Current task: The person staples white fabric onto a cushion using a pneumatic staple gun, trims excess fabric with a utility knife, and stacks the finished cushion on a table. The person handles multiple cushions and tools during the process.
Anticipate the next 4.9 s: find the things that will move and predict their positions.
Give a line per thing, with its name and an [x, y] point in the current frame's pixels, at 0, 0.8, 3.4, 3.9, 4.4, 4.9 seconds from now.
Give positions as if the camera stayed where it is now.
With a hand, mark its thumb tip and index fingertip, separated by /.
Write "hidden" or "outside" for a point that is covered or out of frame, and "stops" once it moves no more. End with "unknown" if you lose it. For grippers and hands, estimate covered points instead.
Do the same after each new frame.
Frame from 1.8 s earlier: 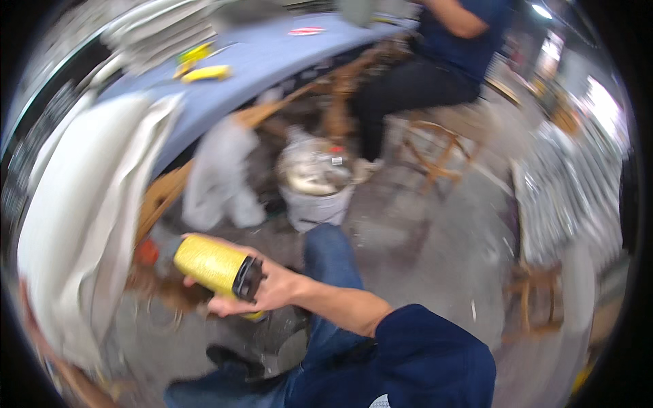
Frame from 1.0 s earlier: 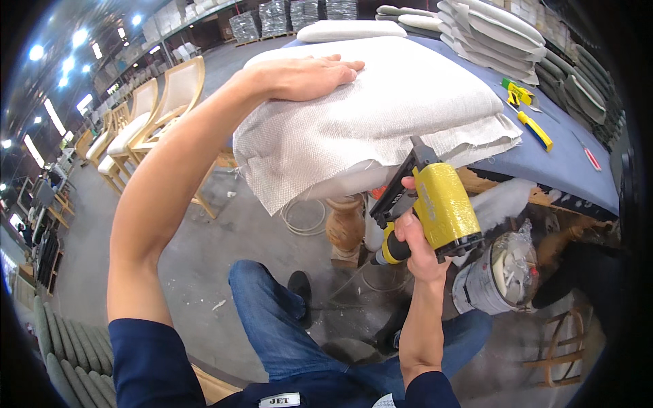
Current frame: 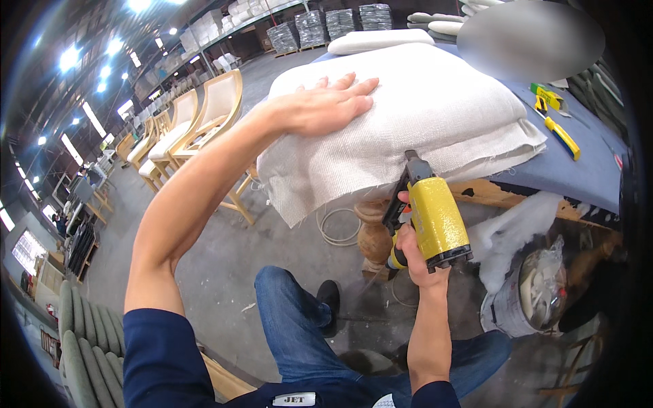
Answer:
yellow pneumatic staple gun: [435, 219] [409, 243] [387, 199] [387, 199] [346, 196] [434, 224]
white fabric-covered cushion: [398, 117] [391, 120] hidden hidden [341, 118] [380, 128]
left hand: [363, 99]/[366, 80] [365, 164]/[412, 126] unknown
right hand: [401, 229]/[420, 185] [368, 247]/[408, 192] [368, 214]/[416, 159] [364, 221]/[411, 156] [344, 223]/[379, 163] [399, 233]/[412, 192]

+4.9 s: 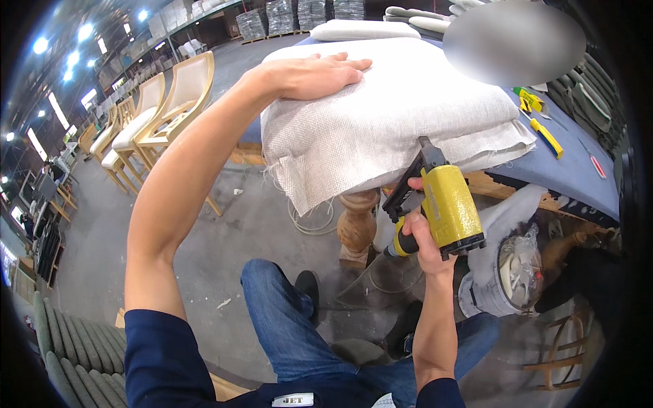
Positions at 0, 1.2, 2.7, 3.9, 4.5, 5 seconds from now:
yellow pneumatic staple gun: [447, 207] [438, 208] [405, 226] [423, 208] [410, 226] [404, 236]
white fabric-covered cushion: [388, 112] [414, 108] [399, 106] [397, 109] [395, 106] [389, 108]
left hand: [356, 71]/[362, 60] [387, 115]/[407, 80] [377, 148]/[424, 114] [371, 96]/[380, 81] [361, 153]/[399, 118] [357, 151]/[407, 118]
right hand: [412, 216]/[425, 176] [406, 212]/[427, 168] [385, 219]/[404, 174] [388, 216]/[411, 169] [378, 229]/[402, 183] [369, 234]/[398, 190]

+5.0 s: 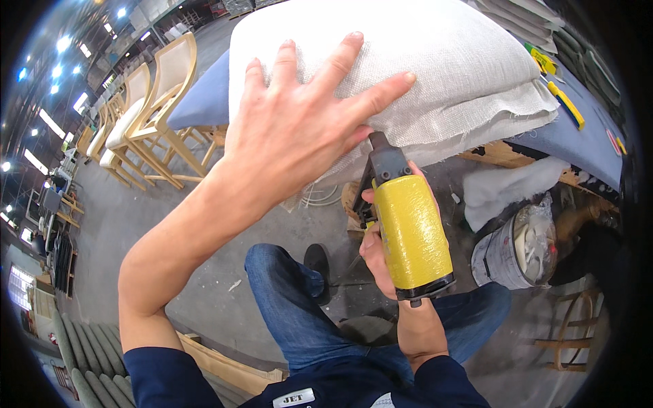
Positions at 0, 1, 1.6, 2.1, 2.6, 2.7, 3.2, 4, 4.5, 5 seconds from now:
yellow pneumatic staple gun: [409, 226] [388, 230] [412, 208] [409, 197] [403, 214] [404, 214] [380, 230] [358, 229] [404, 195] [399, 206]
white fabric-covered cushion: [383, 71] [380, 72] [376, 59] [375, 60] [374, 62] [377, 64] [368, 69] [365, 69] [367, 65] [362, 64]
left hand: [348, 126]/[407, 83] [343, 121]/[404, 78] [324, 79]/[339, 47] [298, 28]/[318, 13] [340, 124]/[364, 78] [335, 126]/[373, 85] [316, 135]/[381, 102] [313, 124]/[381, 95] [298, 60]/[323, 37] [319, 126]/[350, 77]
right hand: [367, 225]/[401, 169] [347, 231]/[386, 166] [370, 209]/[400, 156] [362, 205]/[388, 146] [365, 214]/[392, 158] [365, 214]/[390, 160] [341, 229]/[375, 169] [329, 225]/[359, 162] [362, 208]/[393, 146] [360, 209]/[386, 159]

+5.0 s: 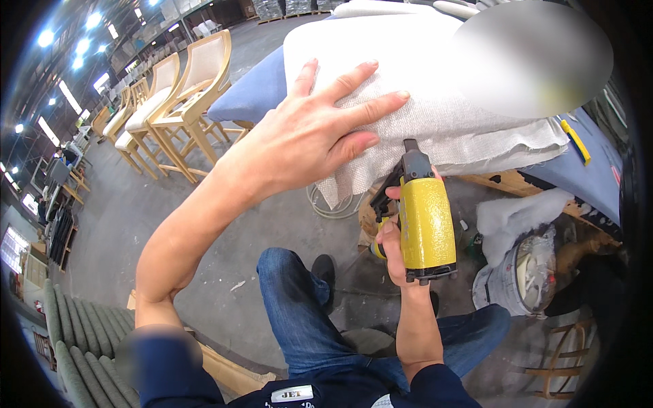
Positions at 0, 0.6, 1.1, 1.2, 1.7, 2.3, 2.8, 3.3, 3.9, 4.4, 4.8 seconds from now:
yellow pneumatic staple gun: [424, 219] [390, 242] [401, 223] [421, 212] [422, 223] [428, 212] [420, 228] [386, 240] [399, 235] [418, 221] [418, 224]
left hand: [369, 140]/[402, 101] [351, 151]/[406, 106] [354, 143]/[389, 81] [331, 68]/[343, 34] [358, 97]/[360, 69] [354, 82]/[362, 62] [362, 154]/[382, 98] [339, 150]/[386, 98] [338, 141]/[369, 80] [348, 121]/[355, 74] [352, 152]/[365, 91]
right hand: [389, 220]/[417, 177] [356, 238]/[394, 186] [368, 235]/[409, 172] [383, 229]/[420, 167] [386, 223]/[416, 175] [389, 220]/[424, 165] [381, 225]/[418, 182] [340, 242]/[387, 186] [354, 228]/[401, 176] [380, 218]/[414, 171] [377, 218]/[414, 176]

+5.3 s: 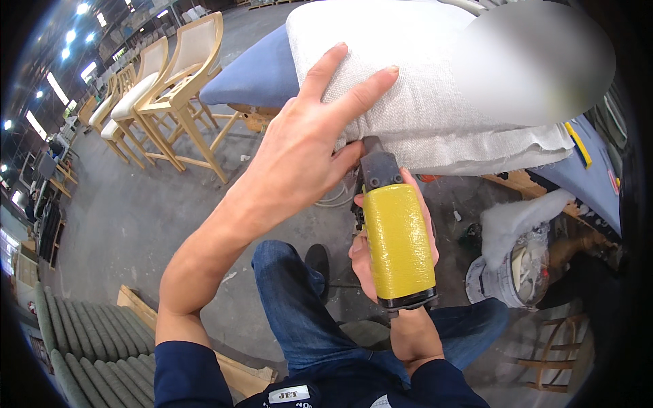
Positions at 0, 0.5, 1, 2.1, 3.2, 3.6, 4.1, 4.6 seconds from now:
yellow pneumatic staple gun: [396, 237] [393, 231] [380, 223] [398, 218] [408, 225] [421, 219] [620, 186] [586, 154]
left hand: [347, 143]/[394, 78] [344, 140]/[372, 55] [343, 142]/[362, 56] [352, 129]/[362, 49] [363, 131]/[361, 51] [361, 126]/[359, 50] [314, 185]/[303, 154] [292, 109]/[280, 52]
right hand: [346, 241]/[396, 176] [336, 249]/[397, 169] [345, 225]/[385, 164] [352, 222]/[405, 161] [362, 221]/[418, 161] [382, 232]/[419, 171] unknown

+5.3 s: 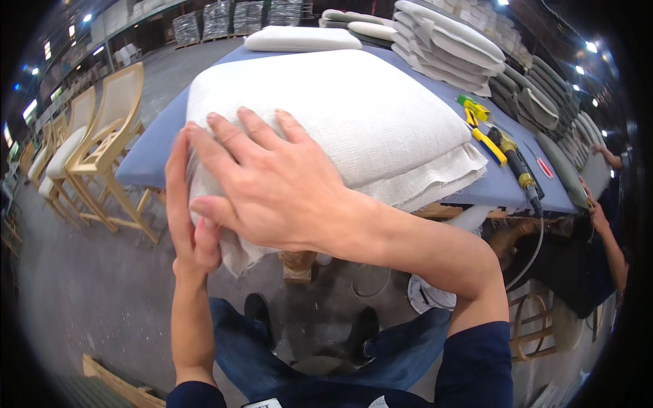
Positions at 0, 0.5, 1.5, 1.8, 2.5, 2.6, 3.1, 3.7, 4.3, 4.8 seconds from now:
white fabric-covered cushion: [326, 138] [319, 137] [334, 105] [348, 35] [310, 135] [310, 135] [300, 137] [308, 125] [296, 131] [290, 119]
yellow utility knife: [471, 117] [471, 117] [471, 117] [471, 117] [471, 117] [470, 117] [480, 91] [473, 52] [223, 166] [162, 168]
left hand: [213, 214]/[185, 140] [186, 174]/[172, 104] [141, 41]/[170, 33] outside [134, 196]/[146, 191] [129, 193]/[143, 191] [178, 203]/[166, 192] [191, 171]/[183, 176] [194, 177]/[187, 177] [197, 187]/[186, 183]
right hand: [214, 191]/[218, 122] [448, 105]/[443, 111] [475, 153]/[479, 107] [480, 27]/[476, 29] [481, 118]/[482, 116] [472, 118]/[477, 117] [484, 98]/[491, 92] [476, 42]/[453, 34] [300, 134]/[285, 98] [247, 173]/[246, 142]

